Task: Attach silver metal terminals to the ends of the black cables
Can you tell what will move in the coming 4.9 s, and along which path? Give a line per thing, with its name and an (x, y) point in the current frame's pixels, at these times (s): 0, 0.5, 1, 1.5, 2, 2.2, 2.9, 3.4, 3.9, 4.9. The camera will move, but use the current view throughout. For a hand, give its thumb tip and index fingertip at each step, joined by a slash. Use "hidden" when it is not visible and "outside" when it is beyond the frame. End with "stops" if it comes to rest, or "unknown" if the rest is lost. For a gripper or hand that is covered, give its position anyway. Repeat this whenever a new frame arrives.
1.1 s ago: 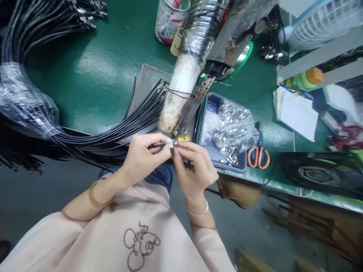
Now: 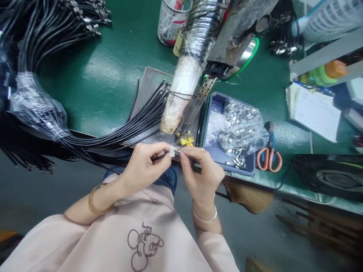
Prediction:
black cable: (160, 155) (167, 171) (167, 183) (144, 144) (161, 161) (160, 160) (161, 162) stops
thin solder wire: hidden (196, 169) (202, 157) (208, 147) (213, 138) (215, 140) (204, 131) (199, 137) hidden hidden
small silver metal terminal: hidden hidden hidden (216, 144) (231, 151) (218, 171) (178, 155) (182, 158) (177, 159) (177, 161)
left hand: (170, 154)/(172, 160) (178, 173)/(176, 183) (174, 187)/(174, 199) (151, 142)/(154, 147) (176, 166)/(171, 170) (177, 165)/(172, 168) (167, 157)/(173, 162) (167, 158)/(165, 164) (167, 159)/(167, 166) (167, 161)/(168, 165)
right hand: (181, 153)/(179, 157) (201, 177)/(201, 185) (211, 139)/(211, 142) (213, 145)/(214, 148) (233, 152)/(232, 152) (218, 169)/(223, 174) (178, 157)/(174, 163) (188, 157)/(181, 162) (181, 156)/(176, 164) (180, 157)/(176, 165)

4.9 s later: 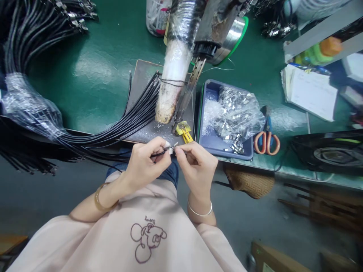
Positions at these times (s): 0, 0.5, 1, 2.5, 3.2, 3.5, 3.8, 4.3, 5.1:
right hand: (177, 147)/(174, 156) (177, 147)/(174, 156) (175, 149)/(173, 155) (177, 149)/(173, 157) (175, 148)/(175, 159) (176, 148)/(175, 161) (176, 147)/(177, 163) (175, 150)/(175, 158) (172, 152)/(170, 157)

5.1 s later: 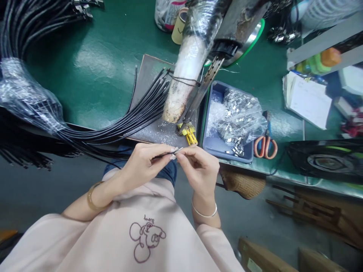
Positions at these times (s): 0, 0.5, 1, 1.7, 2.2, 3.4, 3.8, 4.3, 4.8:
black cable: (162, 156) (160, 149) (161, 149) (161, 152) (159, 151) (162, 135) (162, 136) (161, 140) (160, 134)
thin solder wire: (198, 133) (202, 132) (199, 133) (200, 135) (201, 134) hidden (184, 141) hidden hidden
small silver metal terminal: (176, 153) (190, 152) (178, 150) (177, 150) (195, 152) (181, 134) (180, 135) (179, 137) (178, 132)
left hand: (171, 154)/(178, 156) (176, 149)/(176, 151) (173, 151)/(179, 153) (172, 154)/(175, 156) (175, 152)/(179, 152) (178, 137)/(177, 141) (179, 139)/(177, 142) (174, 141)/(174, 144) (172, 135)/(177, 138)
right hand: (177, 152)/(174, 157) (190, 152)/(189, 153) (181, 150)/(178, 153) (177, 151)/(178, 154) (190, 153)/(192, 152) (183, 139)/(181, 146) (182, 141)/(183, 149) (183, 142)/(184, 150) (182, 138)/(182, 143)

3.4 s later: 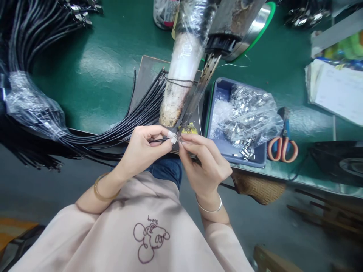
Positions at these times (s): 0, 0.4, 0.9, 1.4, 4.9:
black cable: (159, 140) (159, 140) (158, 144) (157, 139) (111, 95)
thin solder wire: hidden (182, 146) hidden hidden (275, 148)
small silver metal terminal: (179, 138) (178, 139) (177, 141) (176, 136) (113, 44)
left hand: (176, 142)/(175, 145) (177, 144)/(174, 146) (172, 145)/(173, 148) (170, 139)/(175, 142) (124, 145)/(121, 141)
right hand: (182, 143)/(179, 150) (181, 146)/(181, 154) (182, 146)/(182, 155) (181, 142)/(179, 148) (266, 180)/(274, 184)

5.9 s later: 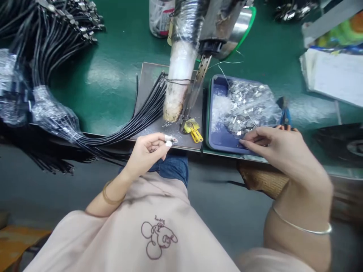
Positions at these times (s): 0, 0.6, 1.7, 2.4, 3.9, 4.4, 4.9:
black cable: (159, 144) (166, 145) (170, 150) (168, 150) (165, 148) (165, 144) (166, 138)
small silver metal terminal: (175, 140) (184, 143) hidden hidden hidden hidden hidden
silver metal terminal shell: (231, 141) (202, 145) (182, 144) (183, 150) (181, 148) (183, 141) (182, 136)
left hand: (173, 146)/(172, 145) (185, 148)/(181, 149) (176, 144)/(180, 150) (189, 151)/(178, 158) (177, 152)/(178, 154) (179, 145)/(180, 147) (180, 140)/(180, 143)

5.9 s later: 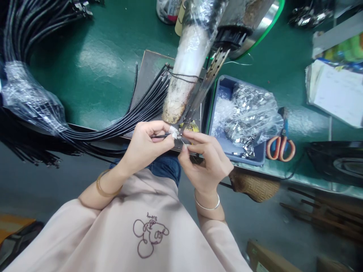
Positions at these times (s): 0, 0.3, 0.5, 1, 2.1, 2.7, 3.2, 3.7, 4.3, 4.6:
black cable: (162, 136) (162, 138) (162, 138) (163, 138) (160, 149) (160, 149) (161, 141) (163, 138) (161, 139) (162, 145)
silver metal terminal shell: (179, 135) (179, 136) (179, 136) (180, 136) (179, 149) (179, 148) (178, 138) (179, 136) (179, 137) (182, 138)
left hand: (175, 139)/(176, 141) (175, 140)/(176, 144) (175, 139)/(176, 143) (173, 138)/(177, 142) (176, 148)/(176, 156) (174, 150)/(177, 152) (171, 143)/(175, 147) (174, 140)/(177, 143) (174, 142)/(176, 144) (176, 145)/(178, 147)
right hand: (183, 143)/(183, 153) (183, 144)/(183, 152) (183, 142)/(182, 149) (184, 143)/(183, 151) (185, 145)/(184, 150) (184, 146)/(182, 151) (181, 146)/(181, 150) (182, 141)/(181, 145) (182, 144)/(180, 153) (186, 144)/(187, 149)

